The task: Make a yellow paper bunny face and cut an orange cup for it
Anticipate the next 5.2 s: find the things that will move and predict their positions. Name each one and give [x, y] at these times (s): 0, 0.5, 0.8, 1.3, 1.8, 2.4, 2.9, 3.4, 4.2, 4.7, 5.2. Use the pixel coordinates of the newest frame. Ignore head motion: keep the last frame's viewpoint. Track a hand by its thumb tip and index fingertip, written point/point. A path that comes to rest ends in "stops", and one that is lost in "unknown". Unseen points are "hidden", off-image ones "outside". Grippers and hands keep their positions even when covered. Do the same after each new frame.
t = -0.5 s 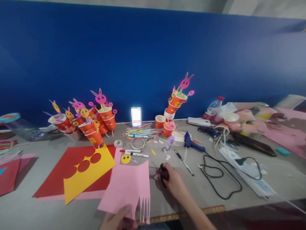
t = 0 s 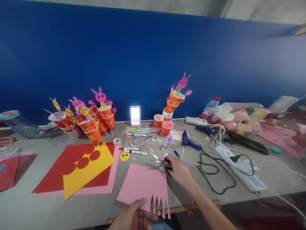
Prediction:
black-handled scissors: [163, 162] [161, 163] [162, 161] [161, 162] [158, 161] [148, 166] [146, 182] stops
small pink and blue paper ear: hidden hidden hidden hidden [154, 169] [141, 173] [135, 178] stops
right hand: [170, 168]/[167, 162] [170, 167]/[167, 161] [171, 165]/[168, 160] [169, 167]/[166, 162] [153, 164]/[158, 162] [137, 172]/[145, 166] [144, 190]/[148, 192] [143, 193]/[149, 195] stops

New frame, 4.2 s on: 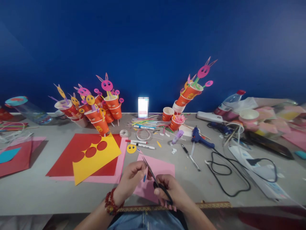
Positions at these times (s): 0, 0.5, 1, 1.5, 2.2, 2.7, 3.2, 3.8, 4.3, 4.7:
black-handled scissors: [155, 180] [155, 180] [155, 180] [158, 179] [163, 163] [160, 174] [158, 182] [158, 182] [160, 181] [160, 174]
small pink and blue paper ear: [145, 176] [145, 176] [145, 176] [146, 176] [150, 175] [142, 166] [144, 166] [144, 167] [143, 166] [136, 167]
left hand: [147, 169]/[144, 179] [147, 169]/[144, 179] [147, 169]/[144, 179] [149, 169]/[147, 179] [150, 171]/[149, 176] [148, 165]/[146, 169] [149, 167]/[146, 171] [149, 167]/[147, 170] [149, 166]/[146, 170] [138, 169]/[138, 171]
right hand: [152, 190]/[158, 190] [152, 190]/[158, 190] [151, 190]/[158, 191] [152, 189]/[161, 187] [150, 175]/[156, 169] [153, 182]/[159, 183] [156, 193]/[162, 192] [155, 193]/[161, 193] [156, 190]/[162, 190] [155, 180]/[164, 183]

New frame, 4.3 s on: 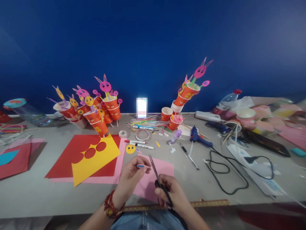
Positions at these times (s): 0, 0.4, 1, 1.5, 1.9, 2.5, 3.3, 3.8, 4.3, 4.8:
black-handled scissors: [158, 180] [159, 174] [161, 171] [161, 171] [162, 172] [157, 179] [157, 180] [157, 180] [166, 167] [166, 164]
small pink and blue paper ear: [142, 166] [135, 167] [136, 168] [136, 168] [136, 168] hidden hidden hidden hidden hidden
small pink and blue paper ear: [139, 151] [139, 151] [139, 151] [141, 154] [142, 156] [149, 164] [148, 167] [148, 167] [152, 173] [147, 165]
left hand: [148, 166]/[144, 170] [137, 169]/[137, 171] [136, 152]/[139, 152] [135, 152]/[138, 154] [142, 157]/[141, 158] [149, 165]/[144, 169] [150, 168]/[145, 170] [151, 168]/[145, 170] [149, 171]/[149, 174] [152, 168]/[150, 167]
right hand: [154, 190]/[161, 189] [153, 179]/[163, 182] [156, 175]/[164, 178] [156, 175]/[164, 178] [156, 176]/[166, 178] [154, 190]/[161, 189] [154, 191]/[162, 191] [152, 191]/[162, 190] [153, 176]/[158, 171] [151, 167]/[157, 165]

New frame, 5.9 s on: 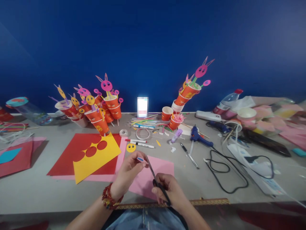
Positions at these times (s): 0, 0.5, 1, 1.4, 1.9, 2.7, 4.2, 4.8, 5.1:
black-handled scissors: [155, 179] [156, 179] [156, 180] [164, 173] [177, 165] [174, 165] [174, 160] stops
pink paper sheet with ear-shaped cutouts: [152, 178] [152, 178] [152, 178] [152, 178] [152, 178] [152, 178] [150, 171] stops
small pink and blue paper ear: hidden hidden hidden hidden [131, 169] hidden hidden [149, 160] [150, 163]
small pink and blue paper ear: [141, 160] [141, 160] [142, 161] [142, 161] [135, 168] [135, 170] hidden [148, 159] [149, 161]
left hand: [146, 161]/[144, 163] [146, 162]/[144, 163] [147, 163]/[144, 164] [146, 162]/[143, 164] [137, 169]/[132, 172] [141, 172]/[135, 177] [138, 163]/[140, 161] [152, 182]/[150, 162] [152, 181]/[151, 166]
right hand: [150, 189]/[160, 188] [150, 190]/[160, 188] [150, 191]/[161, 189] [158, 180]/[170, 183] [180, 170]/[184, 169] [178, 171]/[179, 169] [153, 169]/[147, 164] [158, 167]/[152, 159] [158, 163]/[152, 160]

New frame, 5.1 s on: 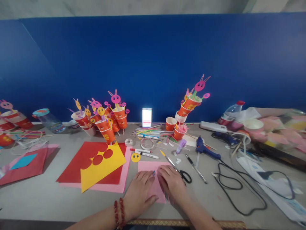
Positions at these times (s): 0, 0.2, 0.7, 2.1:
round yellow paper face: [136, 157] [136, 157] [135, 158] [149, 160]
left hand: [156, 194]/[155, 177] [139, 165]/[139, 159] [136, 161]/[135, 155] [150, 162]/[147, 154]
right hand: [162, 175]/[157, 171] [162, 176]/[156, 172] [165, 176]/[157, 171] [156, 161]/[156, 162]

